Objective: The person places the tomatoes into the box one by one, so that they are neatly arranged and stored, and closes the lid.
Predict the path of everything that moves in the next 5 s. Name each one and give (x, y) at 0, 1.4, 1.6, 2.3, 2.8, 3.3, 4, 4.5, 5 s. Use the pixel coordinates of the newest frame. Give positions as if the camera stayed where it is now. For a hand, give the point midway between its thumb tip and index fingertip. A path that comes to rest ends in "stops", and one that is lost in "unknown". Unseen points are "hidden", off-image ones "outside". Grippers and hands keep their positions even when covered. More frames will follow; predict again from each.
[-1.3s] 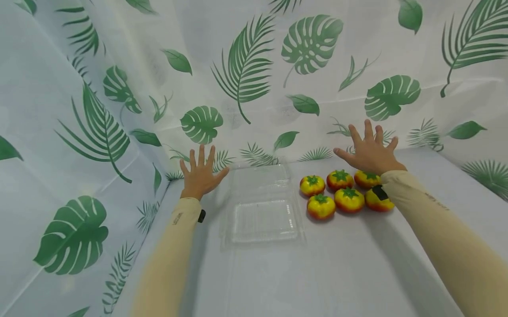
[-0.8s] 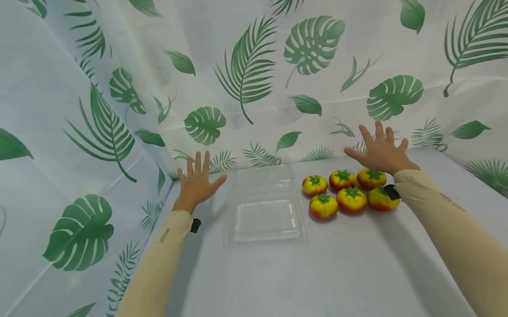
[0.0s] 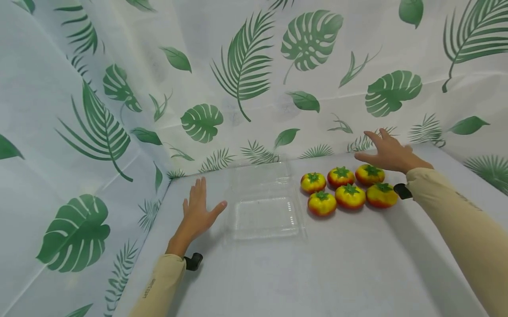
yellow-red tomato: (370, 174) (369, 172) (369, 172) (356, 157) (332, 154) (308, 158) (279, 170) (263, 179) (248, 191)
left hand: (223, 189) (242, 218) stops
right hand: (368, 145) (375, 172) (377, 171) (364, 154) (338, 151) (311, 154) (284, 167) (269, 176) (253, 189)

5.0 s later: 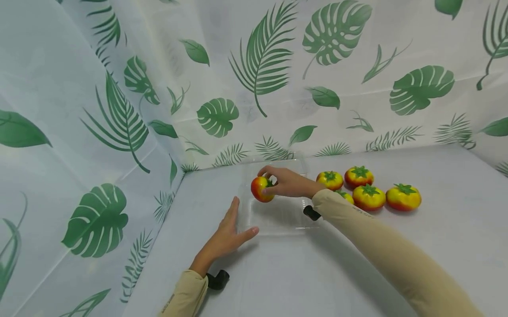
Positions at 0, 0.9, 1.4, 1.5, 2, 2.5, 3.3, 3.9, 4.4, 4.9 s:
yellow-red tomato: (264, 188) (257, 198) stops
right hand: (268, 186) (262, 192) (259, 198) (259, 197) (260, 195) (264, 192) (297, 174) (326, 171) (352, 169) (375, 175)

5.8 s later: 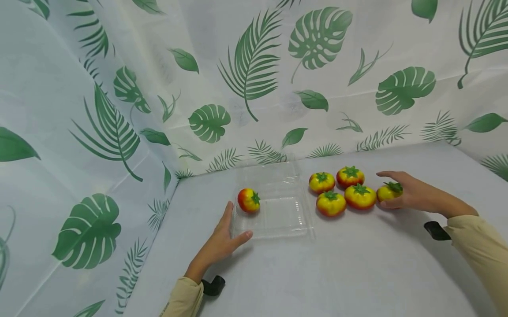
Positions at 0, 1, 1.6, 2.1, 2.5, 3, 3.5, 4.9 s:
yellow-red tomato: (391, 195) (393, 187) (388, 179) (376, 176) (366, 177) (353, 178) (337, 180) (280, 195)
right hand: (386, 189) (394, 190) (388, 179) (374, 176) (365, 176) (354, 177) (337, 179) (284, 192)

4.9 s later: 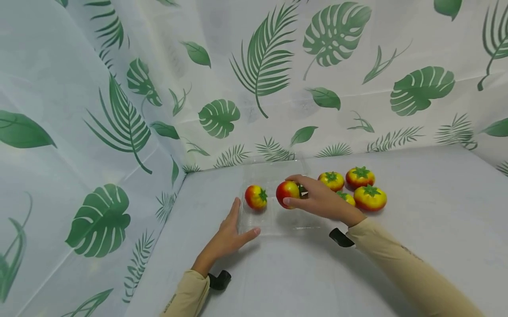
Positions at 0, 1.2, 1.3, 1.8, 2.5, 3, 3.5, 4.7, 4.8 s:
yellow-red tomato: (290, 194) (258, 213) stops
right hand: (293, 191) (264, 210) (262, 210) (259, 211) (268, 203) (283, 190) (307, 174) (355, 171) (357, 174)

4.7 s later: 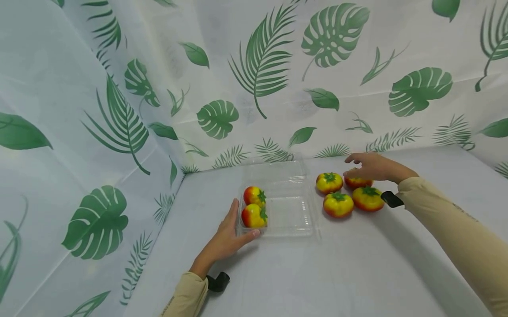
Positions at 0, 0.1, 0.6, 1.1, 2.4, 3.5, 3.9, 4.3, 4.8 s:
yellow-red tomato: (358, 180) (358, 180) (359, 177) (359, 177) (339, 159) (299, 171) (289, 177) (278, 186) (276, 195)
right hand: (354, 172) (356, 175) (361, 176) (365, 174) (341, 156) (305, 168) (294, 174) (284, 183) (281, 192)

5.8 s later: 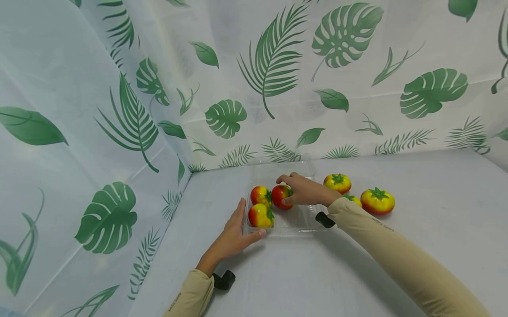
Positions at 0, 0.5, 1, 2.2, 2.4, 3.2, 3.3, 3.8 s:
right hand: (288, 194) (291, 188) (310, 182) (363, 186) (369, 188) (376, 199) (377, 200) (381, 192)

